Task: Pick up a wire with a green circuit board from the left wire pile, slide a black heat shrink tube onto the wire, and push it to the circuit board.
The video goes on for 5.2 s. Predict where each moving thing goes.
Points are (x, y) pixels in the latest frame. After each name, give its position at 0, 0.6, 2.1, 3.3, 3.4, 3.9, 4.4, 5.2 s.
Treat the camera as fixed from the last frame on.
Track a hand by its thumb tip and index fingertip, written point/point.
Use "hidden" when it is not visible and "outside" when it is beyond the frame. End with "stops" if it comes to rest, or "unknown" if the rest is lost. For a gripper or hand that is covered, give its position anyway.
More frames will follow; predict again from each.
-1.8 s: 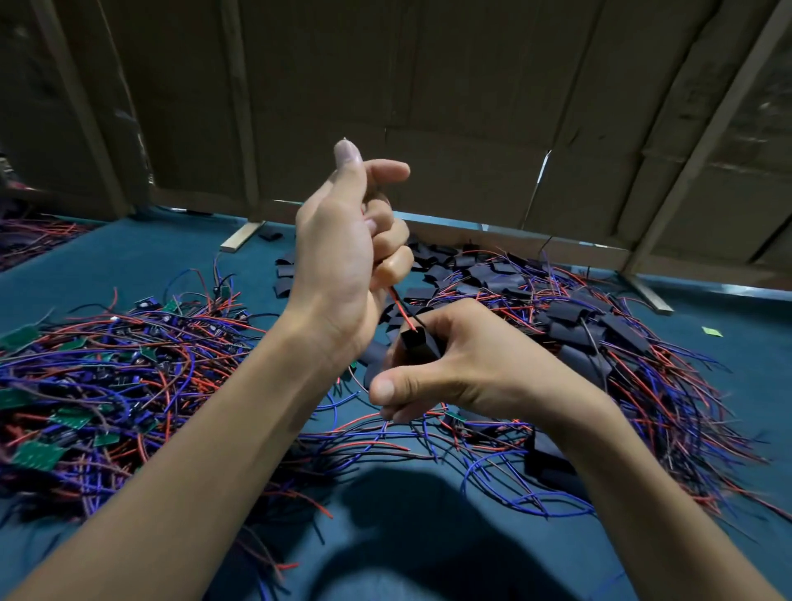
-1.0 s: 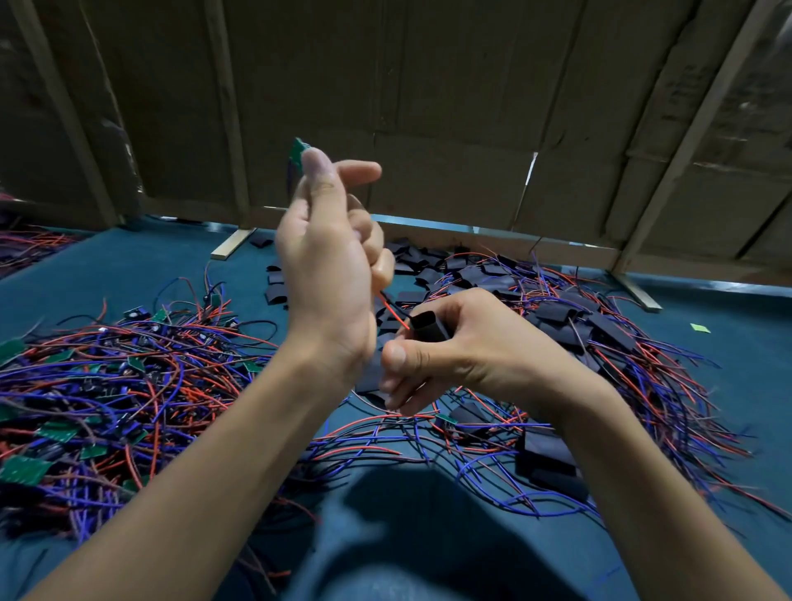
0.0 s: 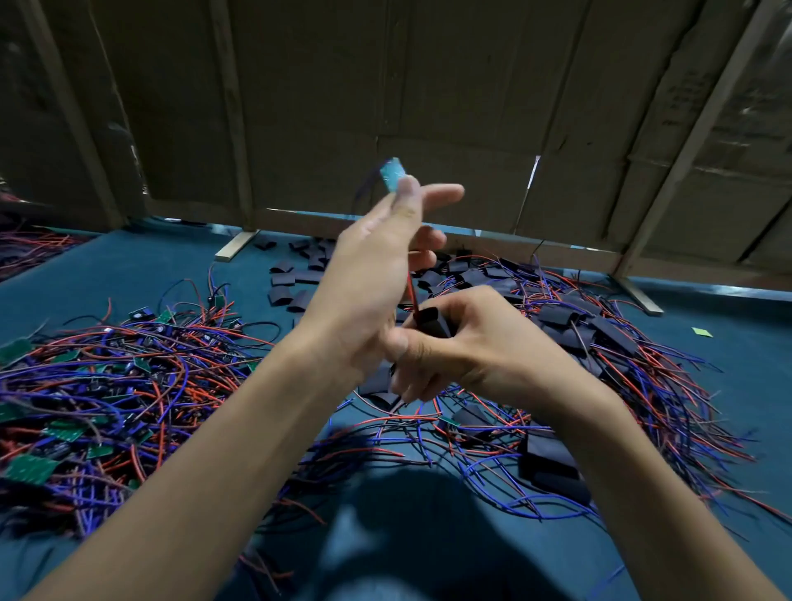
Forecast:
green circuit board with wires: (392, 174) (452, 249) (551, 259) hidden hidden hidden hidden hidden
black heat shrink tube: (432, 322) (461, 315) (545, 269) hidden hidden hidden hidden hidden
green circuit board with wires: hidden hidden hidden (456, 300) (468, 293) (488, 293) (497, 287) (514, 243)
black heat shrink tube: hidden (372, 362) (372, 362) (372, 362) (372, 362) (402, 322) (440, 271) (406, 234)
left hand: (411, 180)/(464, 201) (443, 230)/(456, 255) (397, 319)/(387, 296) (420, 224)/(428, 223) (405, 311)/(400, 292) (393, 342)/(380, 340) (422, 274)/(422, 278) (390, 243)/(410, 220)
right hand: (373, 335)/(397, 366) (401, 305)/(446, 373) (485, 254)/(534, 294) (444, 262)/(410, 283) (453, 254)/(428, 276) (476, 256)/(440, 276) (495, 246)/(466, 250) (518, 233)/(490, 256)

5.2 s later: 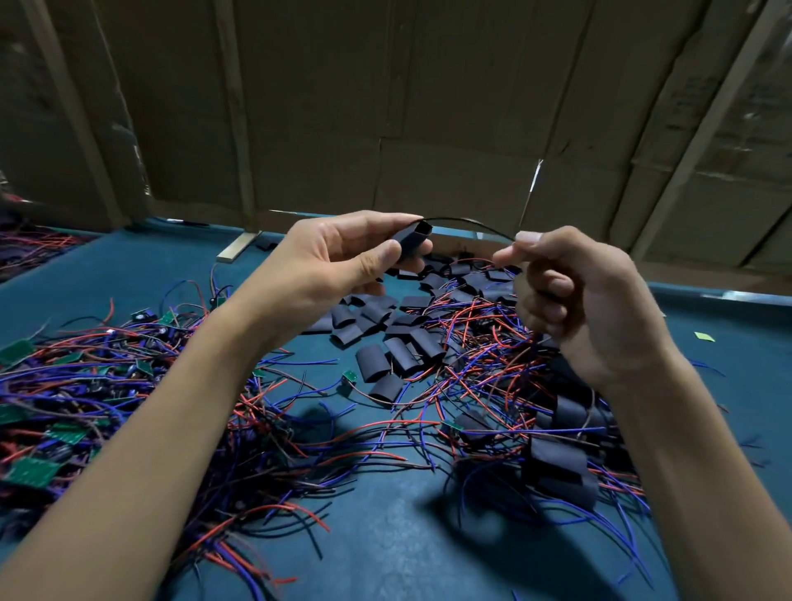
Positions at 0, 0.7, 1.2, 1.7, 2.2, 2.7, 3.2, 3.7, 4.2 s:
green circuit board with wires: (520, 248) (478, 314) (405, 275) (427, 338) (464, 308) (466, 315) (455, 317) (471, 306) (439, 281)
black heat shrink tube: (411, 238) (396, 214) (310, 183) (338, 227) (396, 250) (399, 254) (415, 254) (362, 237) (414, 290)
left hand: (395, 247)/(414, 223) (387, 220)/(402, 214) (307, 183)/(316, 176) (330, 227)/(347, 213) (386, 255)/(403, 243) (388, 258)/(406, 245) (406, 259)/(420, 243) (358, 249)/(374, 224) (413, 305)/(441, 268)
right hand: (524, 237)/(496, 260) (467, 278)/(439, 286) (447, 318)/(448, 307) (509, 282)/(481, 272) (484, 262)/(467, 271) (475, 242)/(486, 261) (443, 259)/(454, 264) (467, 292)/(440, 296) (451, 291)/(442, 280)

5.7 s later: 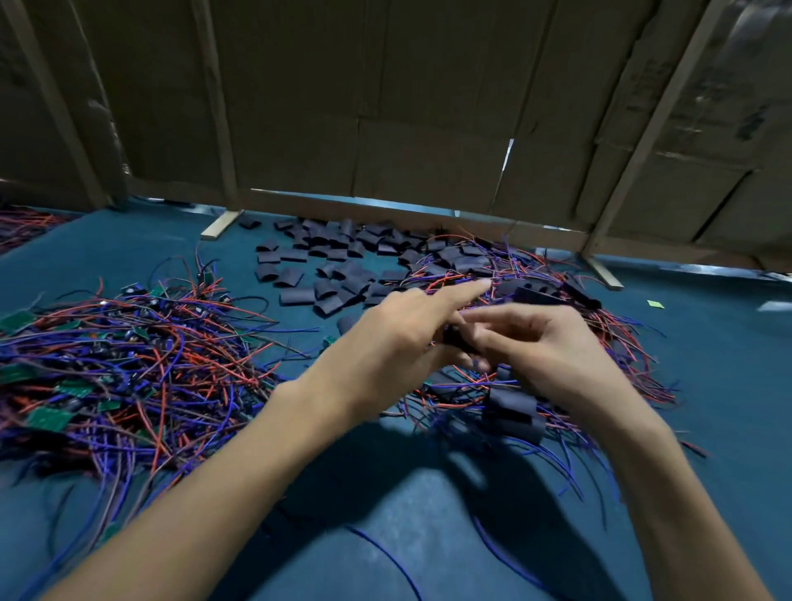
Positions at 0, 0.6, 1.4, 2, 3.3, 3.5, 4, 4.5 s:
green circuit board with wires: (455, 335) (560, 390) hidden hidden hidden hidden hidden hidden
black heat shrink tube: (453, 336) (560, 390) hidden hidden hidden hidden hidden hidden
green circuit board with wires: hidden hidden (359, 270) (443, 257) (453, 273) (446, 245) (434, 242) (408, 259)
black heat shrink tube: (349, 326) (349, 326) (349, 326) (352, 333) (335, 244) (338, 241) (349, 238) (363, 232)
left hand: (469, 352)/(482, 278) (249, 362)/(262, 356) (328, 252)/(330, 245) (341, 350)/(350, 330) (341, 268)/(353, 243) (346, 268)/(353, 241) (358, 270)/(365, 245) (379, 263)/(377, 243)
right hand: (466, 332)/(460, 320) (544, 380)/(538, 353) (371, 279)/(365, 275) (442, 247)/(445, 253) (430, 244)/(422, 253) (461, 201)/(422, 211) (444, 229)/(423, 200) (422, 256)/(413, 242)

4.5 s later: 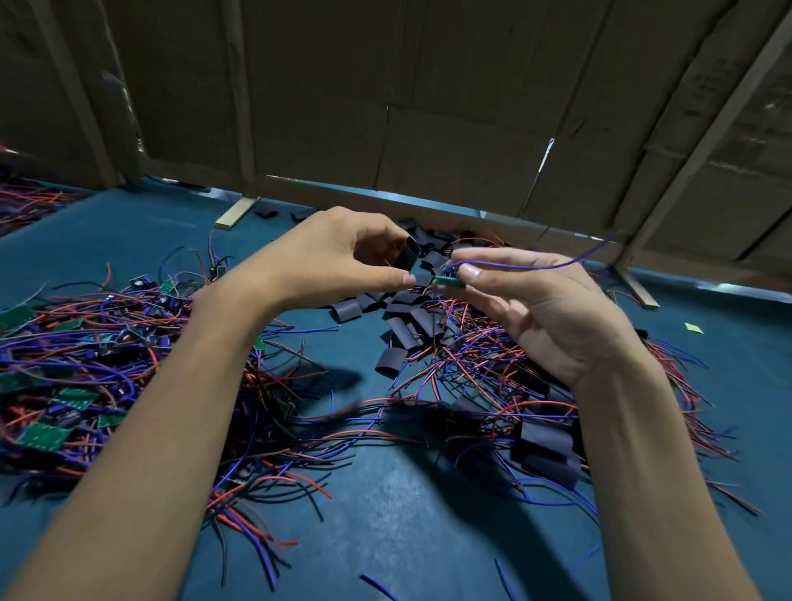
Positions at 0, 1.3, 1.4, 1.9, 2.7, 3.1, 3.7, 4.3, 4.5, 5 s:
green circuit board with wires: (449, 280) (504, 262) (506, 266) (462, 250) (460, 270) (453, 275) (570, 280) hidden hidden hidden
black heat shrink tube: (406, 253) (436, 235) (438, 246) (427, 247) (441, 271) (447, 274) (568, 281) hidden hidden hidden
green circuit board with wires: hidden hidden hidden hidden hidden hidden hidden (296, 288) (357, 290) (440, 319)
left hand: (414, 280)/(411, 255) (441, 267)/(453, 230) (433, 277)/(455, 224) (421, 271)/(451, 218) (439, 286)/(461, 249) (443, 285)/(469, 260) (310, 319)/(290, 272) (324, 293)/(312, 294) (386, 255)/(380, 256) (423, 217)/(425, 226)
right hand: (467, 279)/(455, 260) (506, 232)/(520, 236) (495, 238)/(512, 239) (482, 266)/(479, 245) (468, 288)/(464, 272) (468, 270)/(482, 260) (585, 282)/(584, 265) (433, 290)/(426, 284) (404, 297)/(399, 277) (434, 283)/(425, 285)

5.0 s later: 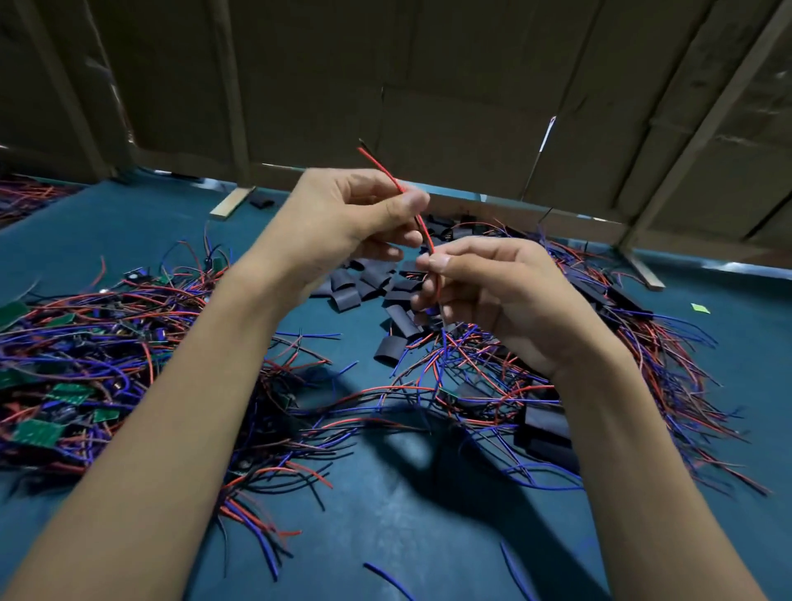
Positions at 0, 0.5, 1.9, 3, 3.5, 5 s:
green circuit board with wires: (439, 304) (505, 294) (532, 223) (482, 276) (480, 250) (444, 238)
black heat shrink tube: (390, 349) hidden (412, 234) (365, 225) (411, 251) (427, 249)
left hand: (419, 197)/(422, 207) (394, 352)/(399, 329) (408, 263)/(429, 211) (385, 238)/(391, 223) (413, 269)/(429, 234) (470, 286)/(440, 263)
right hand: (432, 266)/(423, 269) (492, 242)/(471, 243) (522, 210)/(520, 212) (488, 289)/(481, 283) (490, 257)/(488, 239) (464, 251)/(461, 226)

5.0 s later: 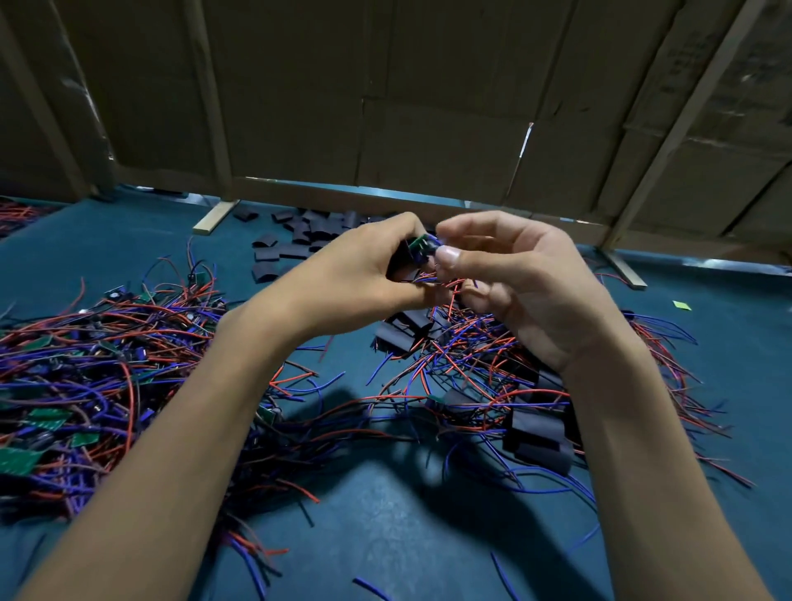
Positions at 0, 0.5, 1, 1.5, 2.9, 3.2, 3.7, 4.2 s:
green circuit board with wires: (421, 248) (421, 241) (414, 254) (570, 271) hidden hidden hidden hidden
black heat shrink tube: (403, 259) (404, 258) (409, 261) (569, 272) hidden hidden hidden hidden
black heat shrink tube: (395, 337) (395, 337) (395, 337) (395, 337) (522, 247) (527, 249) (524, 225) (456, 284)
green circuit board with wires: hidden hidden hidden hidden hidden (286, 366) (329, 293) (360, 274)
left hand: (450, 293)/(419, 272) (440, 285)/(414, 268) (431, 294)/(433, 241) (386, 354)/(392, 327) (290, 350)/(287, 339) (294, 367)/(294, 360) (350, 184)/(341, 181) (326, 110)/(322, 117)
right hand: (441, 260)/(437, 235) (437, 246)/(438, 244) (411, 265)/(422, 251) (573, 251)/(586, 256) (516, 225)/(539, 201) (520, 229)/(560, 213) (520, 205)/(515, 209) (420, 318)/(392, 275)

